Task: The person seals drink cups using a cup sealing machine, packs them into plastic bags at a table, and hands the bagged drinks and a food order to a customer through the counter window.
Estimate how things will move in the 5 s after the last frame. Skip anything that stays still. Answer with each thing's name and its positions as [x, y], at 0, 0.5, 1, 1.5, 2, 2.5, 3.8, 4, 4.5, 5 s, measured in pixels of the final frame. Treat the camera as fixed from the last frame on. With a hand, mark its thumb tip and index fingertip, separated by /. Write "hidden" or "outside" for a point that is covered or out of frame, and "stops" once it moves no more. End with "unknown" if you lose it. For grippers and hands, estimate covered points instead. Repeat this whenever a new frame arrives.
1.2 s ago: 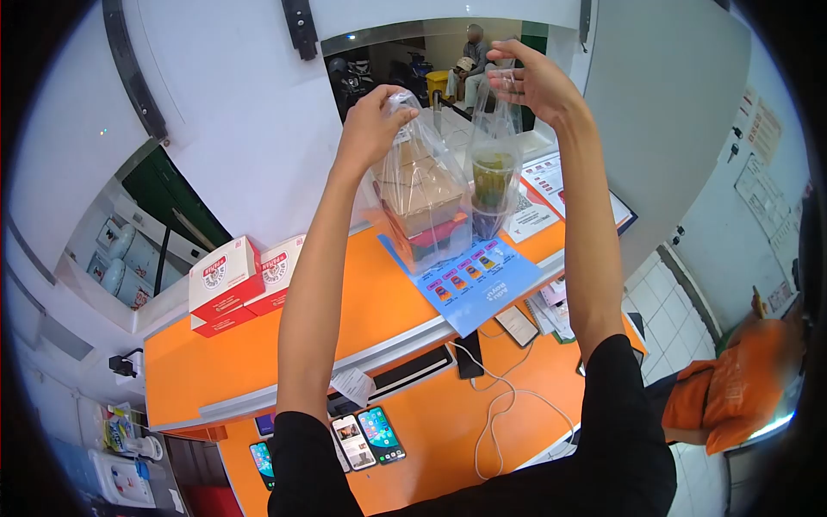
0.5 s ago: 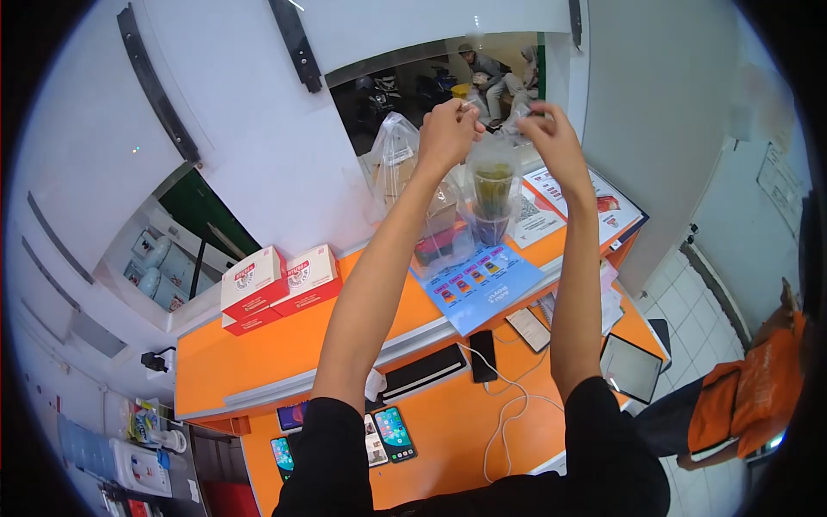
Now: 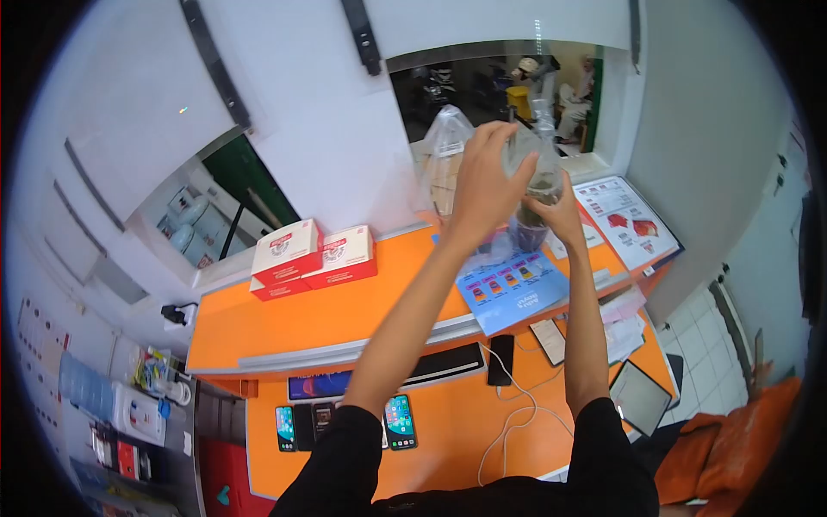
clear plastic bag of food boxes: [447, 181] [465, 197] [468, 199] [472, 199] [468, 197] [468, 199] [468, 198] [468, 198] [466, 195] [479, 195]
clear plastic bag of drink cups: [536, 200] [522, 199] [518, 203] [515, 204] [525, 201] [530, 203] [533, 201] [533, 201] [536, 198] [533, 187]
left hand: [528, 155]/[512, 129] [411, 208]/[437, 199] [423, 216]/[447, 207] [430, 218]/[459, 227] [433, 220]/[455, 238] [433, 221]/[452, 237] [431, 221]/[451, 237] [432, 221]/[452, 238] [436, 229]/[444, 212] [446, 219]/[458, 206]
right hand: [526, 199]/[543, 166] [525, 211]/[545, 180] [523, 214]/[539, 190] [519, 229]/[537, 191] [515, 238]/[548, 194] [518, 238]/[546, 195] [519, 237]/[550, 195] [519, 236]/[548, 195] [519, 238]/[548, 196] [521, 227]/[542, 186]

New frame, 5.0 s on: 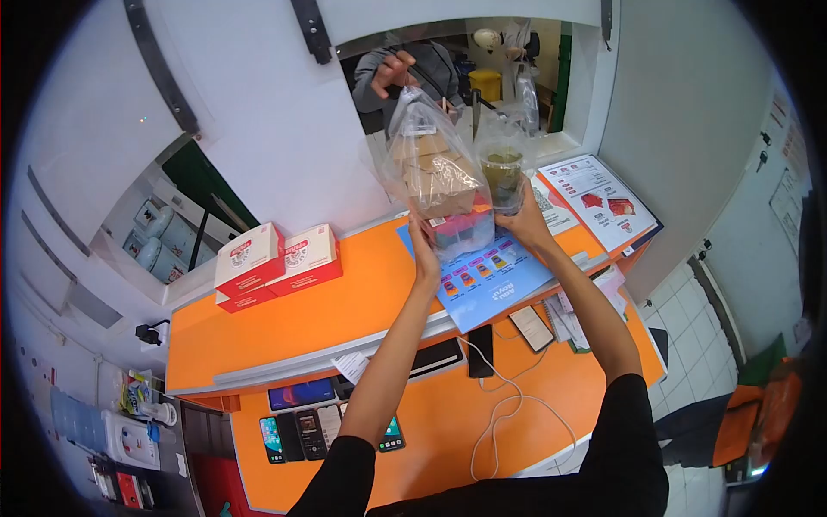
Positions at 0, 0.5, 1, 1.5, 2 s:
clear plastic bag of food boxes: [443, 184] [447, 184] [448, 185] [428, 166] [428, 166]
clear plastic bag of drink cups: [503, 173] [507, 155] [512, 157] [473, 142] [473, 142]
left hand: [409, 212]/[422, 196] [411, 213]/[417, 195] [420, 248]/[414, 236] [434, 467]/[447, 460] outside
right hand: [491, 215]/[510, 170] [488, 201]/[504, 157] [487, 197]/[504, 158] [497, 211]/[528, 170] outside

